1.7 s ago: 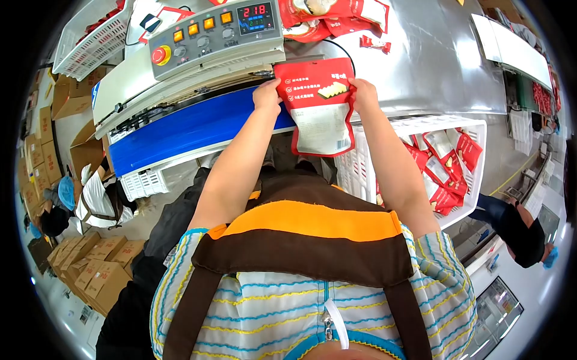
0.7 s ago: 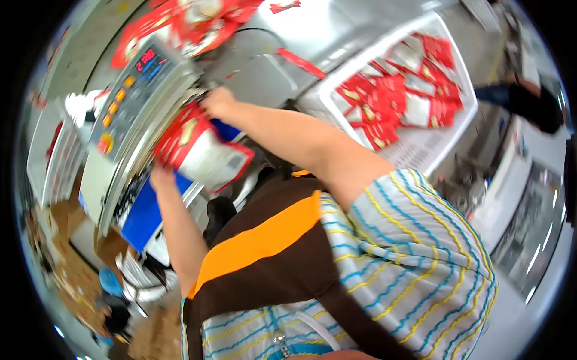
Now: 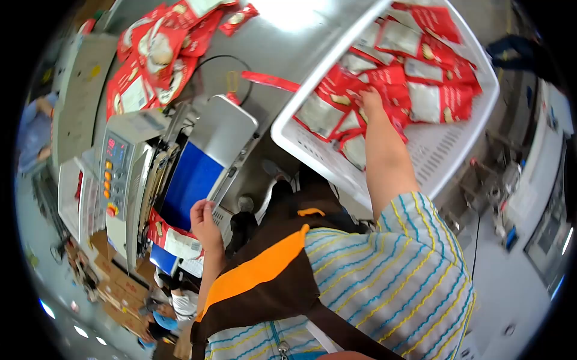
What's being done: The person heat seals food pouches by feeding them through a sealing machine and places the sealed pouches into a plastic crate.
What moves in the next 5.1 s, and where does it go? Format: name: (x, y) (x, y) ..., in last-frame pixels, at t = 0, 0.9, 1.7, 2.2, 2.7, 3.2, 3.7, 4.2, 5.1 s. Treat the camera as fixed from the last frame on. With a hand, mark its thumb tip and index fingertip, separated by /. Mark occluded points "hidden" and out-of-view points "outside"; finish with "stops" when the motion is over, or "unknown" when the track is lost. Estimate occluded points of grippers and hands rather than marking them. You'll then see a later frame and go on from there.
red snack pouch: (383, 94) (183, 352) (146, 304) (168, 211) (169, 193) (173, 208) (180, 258) stops
red snack pouch: hidden hidden hidden hidden hidden hidden (356, 171) (373, 142) outside
left hand: (207, 205)/(206, 201) (192, 282)/(159, 244) (157, 232)/(156, 226) (174, 162)/(176, 161) (172, 160)/(173, 158) (164, 188)/(164, 185) (167, 229)/(162, 231) (223, 188)/(219, 176) (132, 295)/(123, 270)
right hand: (360, 92)/(369, 87) (250, 340)/(247, 331) (178, 174)/(177, 172) (208, 103)/(209, 103) (194, 103)/(196, 104) (178, 140)/(184, 138) (326, 100)/(324, 98) (382, 145)/(390, 142) (231, 338)/(231, 357)

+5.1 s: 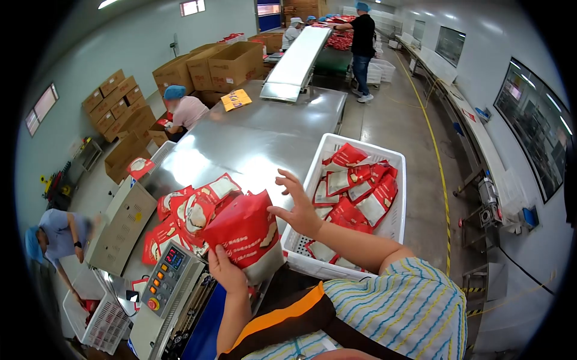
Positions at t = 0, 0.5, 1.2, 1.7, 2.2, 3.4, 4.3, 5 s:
red snack pouch: (248, 238) (226, 271) (244, 270) (241, 267) (242, 265) (238, 275) (239, 270) (235, 264)
left hand: (220, 247)/(221, 236) (203, 285)/(205, 278) (216, 276)/(218, 276) (217, 277)/(217, 276) (216, 272)/(216, 271) (211, 284)/(211, 284) (212, 280)/(213, 281) (219, 277)/(220, 275)
right hand: (270, 210)/(272, 189) (236, 249)/(234, 246) (236, 240)/(238, 241) (231, 238)/(233, 238) (233, 234)/(235, 235) (226, 245)/(228, 246) (226, 241)/(229, 241) (234, 234)/(236, 236)

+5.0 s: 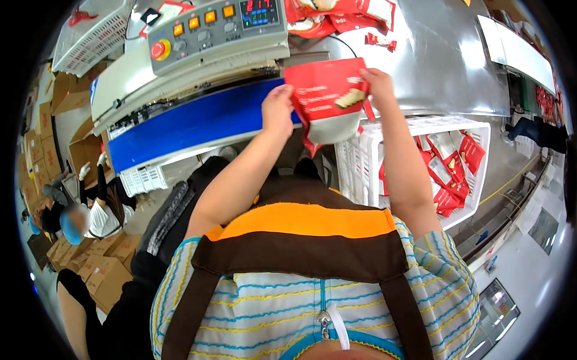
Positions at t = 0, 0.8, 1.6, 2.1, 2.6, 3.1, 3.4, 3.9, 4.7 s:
red snack pouch: (328, 101) (353, 143) (348, 215) (377, 251) (316, 273) (310, 132) (321, 111) (307, 102) (115, 200)
left hand: (292, 90)/(295, 89) (292, 131)/(299, 125) (325, 221)/(325, 180) (323, 245)/(322, 238) (264, 202)/(262, 181) (274, 95)/(274, 94) (281, 79)/(282, 79) (261, 77)/(261, 76) (190, 124)/(181, 123)
right hand: (364, 72)/(361, 73) (412, 100)/(403, 92) (456, 226)/(441, 223) (443, 231)/(436, 221) (407, 176)/(395, 167) (353, 85)/(349, 90) (353, 71)/(351, 73) (331, 61)/(332, 62) (378, 101)/(371, 103)

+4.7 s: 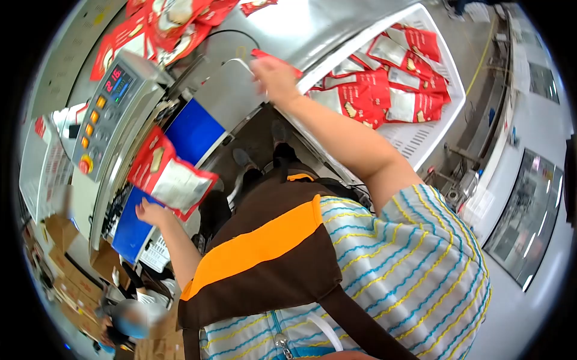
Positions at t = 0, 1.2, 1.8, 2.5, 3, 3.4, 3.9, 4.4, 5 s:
red snack pouch: hidden (442, 154) (117, 290) (205, 119) (192, 125) (177, 154) (184, 178) stops
red snack pouch: hidden hidden hidden hidden hidden (361, 92) (361, 92) (362, 89) (436, 103)
left hand: (143, 198)/(138, 200) (364, 106)/(365, 95) (122, 198)/(119, 183) (175, 107)/(176, 106) (163, 119)/(162, 116) (145, 151)/(145, 147) (144, 200)/(137, 204) (220, 134)/(211, 123) (368, 82)/(369, 61)
right hand: (258, 65)/(255, 72) (427, 147)/(439, 138) (196, 71)/(185, 69) (228, 53)/(230, 55) (208, 63)/(210, 64) (179, 98)/(182, 98) (318, 48)/(314, 50) (380, 94)/(384, 91) (445, 131)/(453, 126)

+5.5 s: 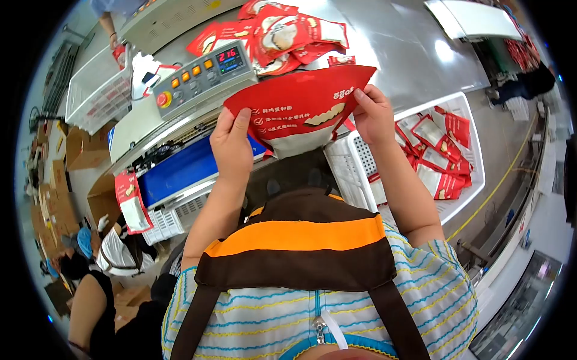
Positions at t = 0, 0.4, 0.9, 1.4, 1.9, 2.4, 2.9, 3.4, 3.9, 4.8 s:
red snack pouch: (299, 112) (280, 116) (289, 116) (260, 124) (251, 138) (398, 115) stops
red snack pouch: (455, 126) (455, 126) (455, 126) (455, 126) (455, 126) (462, 127) (467, 120) (368, 101) (259, 126) (290, 127)
left hand: (245, 112)/(250, 102) (250, 114)/(253, 112) (258, 108)/(258, 107) (233, 118)/(234, 116) (195, 139)/(202, 135) (255, 154)/(250, 147) (309, 140)/(307, 134) (358, 113)/(354, 89) (209, 143)/(212, 136) (248, 119)/(251, 119)
right hand: (358, 93)/(355, 91) (321, 93)/(320, 95) (313, 86)/(313, 88) (287, 97)/(288, 97) (264, 104)/(266, 109) (463, 135)/(469, 134) (465, 126)/(468, 125) (385, 119)/(389, 112) (290, 106)/(285, 94) (313, 101)/(313, 102)

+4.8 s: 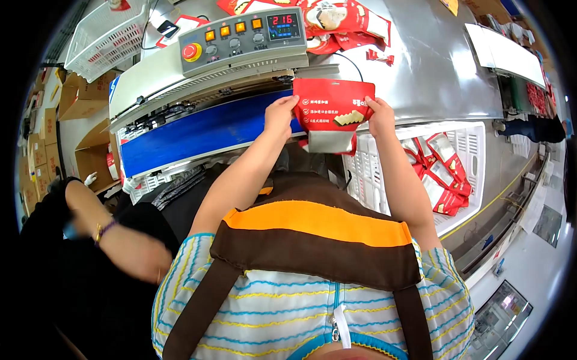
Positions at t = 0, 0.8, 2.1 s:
red snack pouch: (332, 114) (327, 105) (292, 113)
left hand: (295, 96)/(297, 96) (289, 85)/(289, 84) (249, 91)/(249, 89)
right hand: (368, 96)/(366, 97) (353, 72)/(351, 75) (315, 75)/(312, 76)

